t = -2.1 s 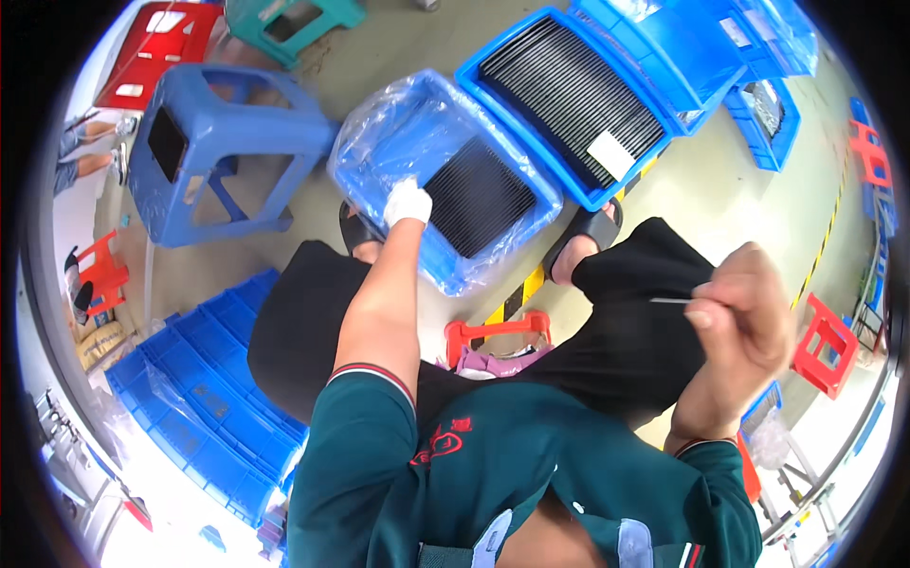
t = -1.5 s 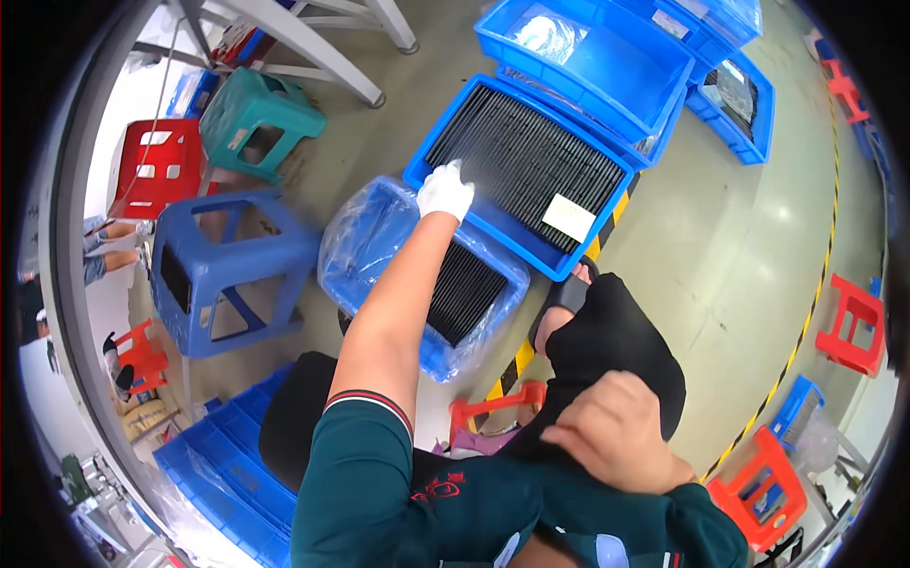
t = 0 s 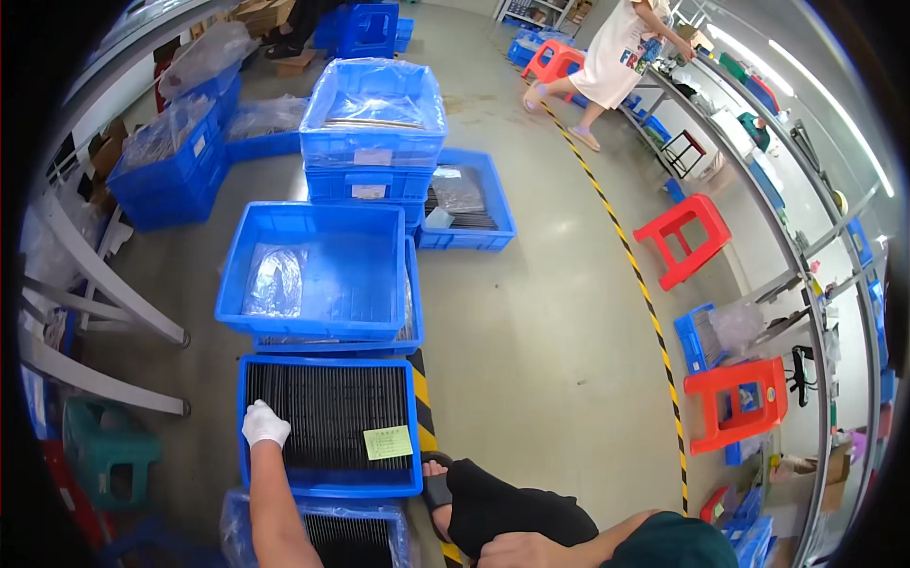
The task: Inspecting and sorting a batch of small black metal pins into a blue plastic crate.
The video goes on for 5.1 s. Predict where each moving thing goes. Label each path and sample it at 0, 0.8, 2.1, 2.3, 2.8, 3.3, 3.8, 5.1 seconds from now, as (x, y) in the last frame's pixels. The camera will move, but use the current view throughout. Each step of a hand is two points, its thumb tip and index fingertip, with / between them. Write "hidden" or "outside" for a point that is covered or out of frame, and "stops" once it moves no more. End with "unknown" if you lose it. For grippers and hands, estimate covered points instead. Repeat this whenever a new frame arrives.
bunch of black metal rods: hidden (263, 422) outside outside outside hidden hidden hidden
left hand: (280, 423)/(263, 412) (275, 431)/(274, 422) outside outside outside unknown

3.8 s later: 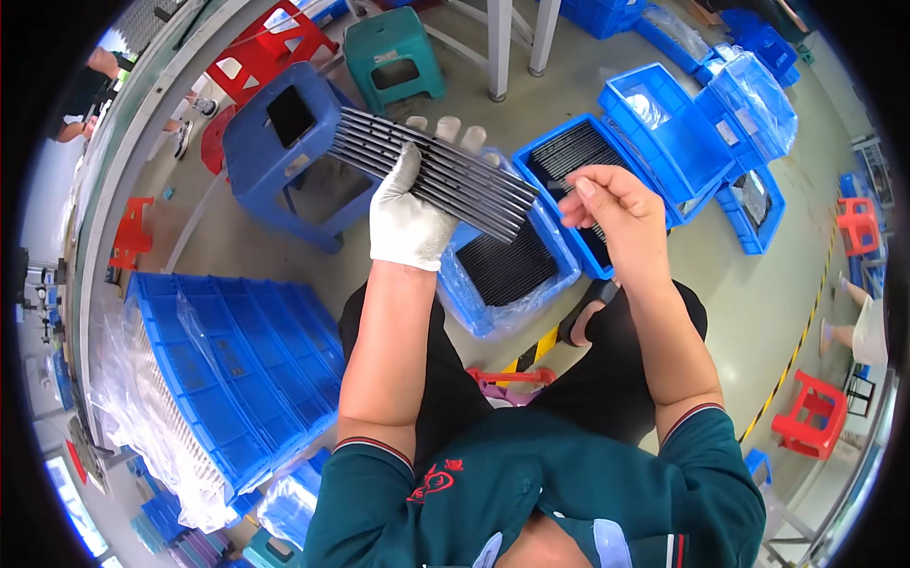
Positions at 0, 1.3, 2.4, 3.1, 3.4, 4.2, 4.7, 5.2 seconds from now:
bunch of black metal rods: (432, 172) (417, 174) (410, 173) (414, 174) (423, 176) (422, 179) (420, 189) (432, 194)
thin silver gauge pin: (563, 196) hidden (482, 241) hidden hidden hidden (535, 199) (518, 213)
right hand: (577, 184)/(565, 181) (507, 228)/(519, 240) (496, 231)/(507, 247) (507, 220)/(508, 229) (508, 221)/(517, 222) (511, 223)/(519, 230) (550, 190)/(537, 185) (528, 211)/(525, 206)

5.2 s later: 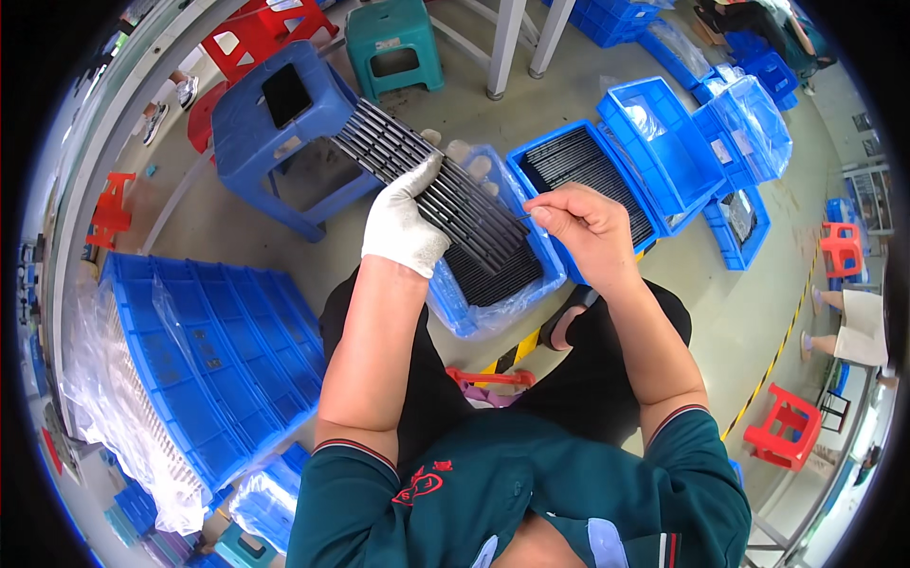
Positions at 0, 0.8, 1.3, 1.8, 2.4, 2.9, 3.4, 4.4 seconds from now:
thin silver gauge pin: (523, 213) (530, 209) (506, 225) (502, 232) (500, 232) (504, 232) (507, 232) hidden
left hand: (433, 156)/(435, 138) (437, 158)/(438, 143) (436, 160)/(438, 147) (440, 161)/(441, 152) (435, 163)/(451, 156) (439, 163)/(455, 159) (439, 161)/(453, 156) (440, 159)/(443, 150)
right hand: (534, 213)/(530, 206) (542, 207)/(540, 198) (518, 222)/(525, 217) (519, 230)/(519, 223) (515, 231)/(517, 224) (517, 239)/(515, 232) (522, 234)/(523, 227) (521, 229)/(523, 223)

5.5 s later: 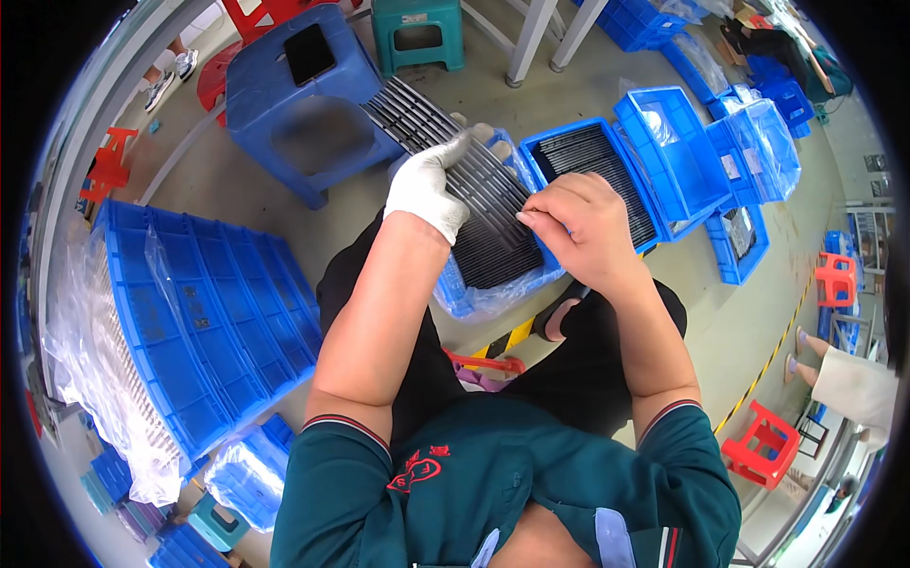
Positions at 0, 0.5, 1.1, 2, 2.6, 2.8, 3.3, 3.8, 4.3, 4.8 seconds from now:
bunch of black metal rods: (451, 159) (456, 157) (455, 157) (446, 151) (449, 148) (449, 150) (450, 150) (467, 161) (458, 205) (460, 227)
thin silver gauge pin: hidden hidden hidden hidden hidden hidden hidden hidden (610, 264) (629, 295)
left hand: (459, 132)/(461, 124) (459, 134)/(461, 123) (457, 130)/(460, 121) (453, 128)/(458, 118) (456, 131)/(457, 121) (458, 131)/(459, 123) (460, 133)/(462, 122) (473, 139)/(478, 127) (477, 182)/(473, 190) (473, 238)/(465, 239)
right hand: (530, 217)/(539, 213) (533, 222)/(535, 214) (528, 217)/(536, 213) (530, 213)/(535, 209) (520, 224)/(526, 220) (518, 226)/(525, 223) (515, 245)/(508, 234) (553, 218)/(559, 215) (623, 261)/(630, 257) (637, 305)/(648, 291)

